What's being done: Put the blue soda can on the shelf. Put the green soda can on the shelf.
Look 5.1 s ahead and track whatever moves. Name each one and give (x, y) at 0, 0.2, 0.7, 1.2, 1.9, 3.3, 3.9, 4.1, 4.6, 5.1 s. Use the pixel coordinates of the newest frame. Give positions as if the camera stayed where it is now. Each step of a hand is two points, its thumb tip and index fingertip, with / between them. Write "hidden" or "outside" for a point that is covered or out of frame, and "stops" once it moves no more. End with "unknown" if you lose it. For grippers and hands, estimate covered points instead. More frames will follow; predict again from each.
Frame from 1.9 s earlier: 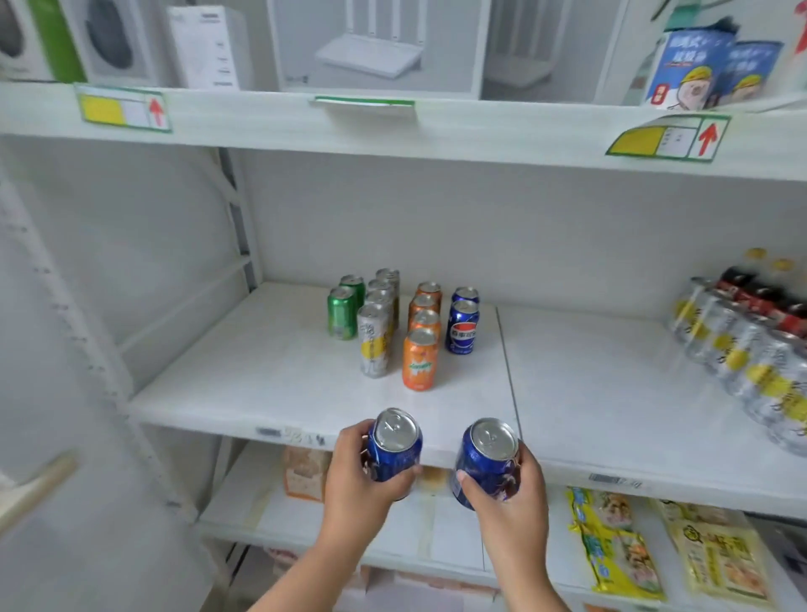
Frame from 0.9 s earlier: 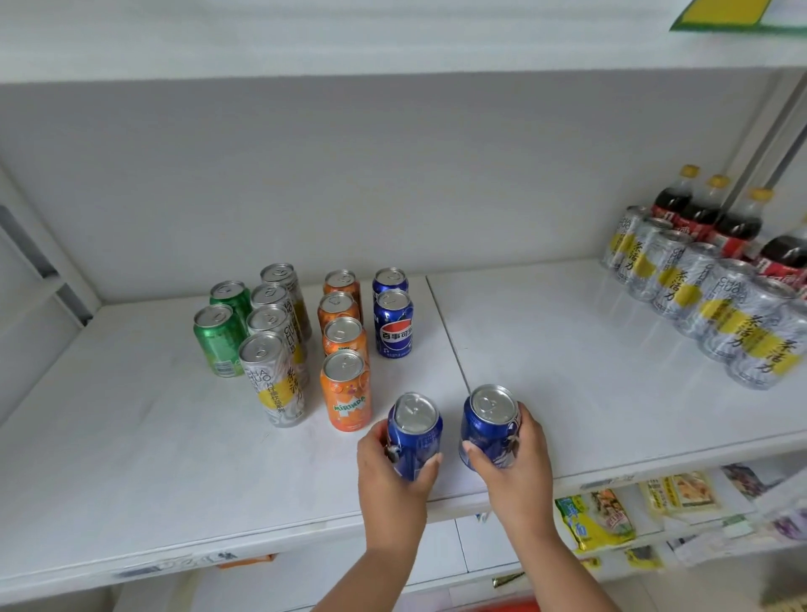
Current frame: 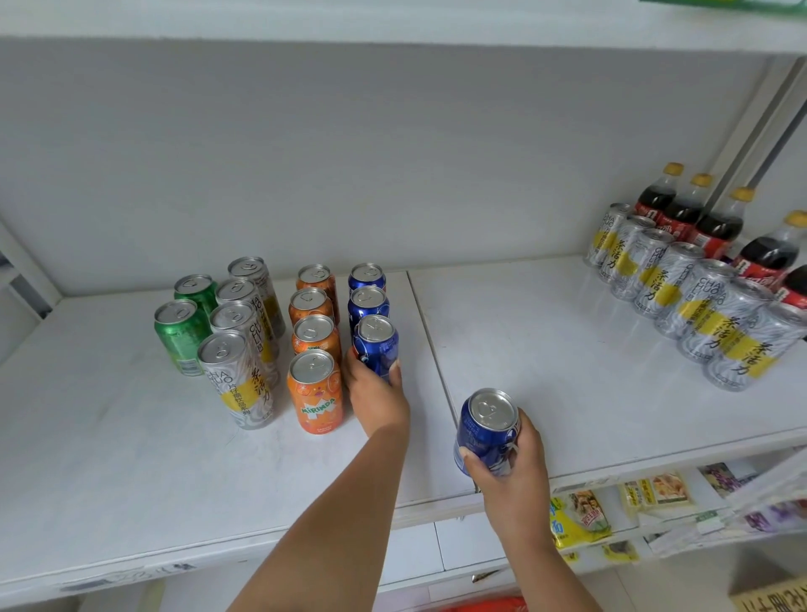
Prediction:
blue soda can: (487, 432) (486, 432) (486, 431) (474, 434) (381, 395) hidden hidden hidden hidden hidden
left hand: (391, 361)/(348, 348) (390, 358)/(346, 345) (407, 418)/(368, 387) (333, 504)/(336, 462) (249, 490)/(246, 453) outside outside outside outside outside
right hand: (462, 456)/(500, 408) (462, 455)/(499, 408) (462, 456)/(498, 409) (449, 458)/(485, 409) (359, 417)/(395, 372) outside outside outside outside outside

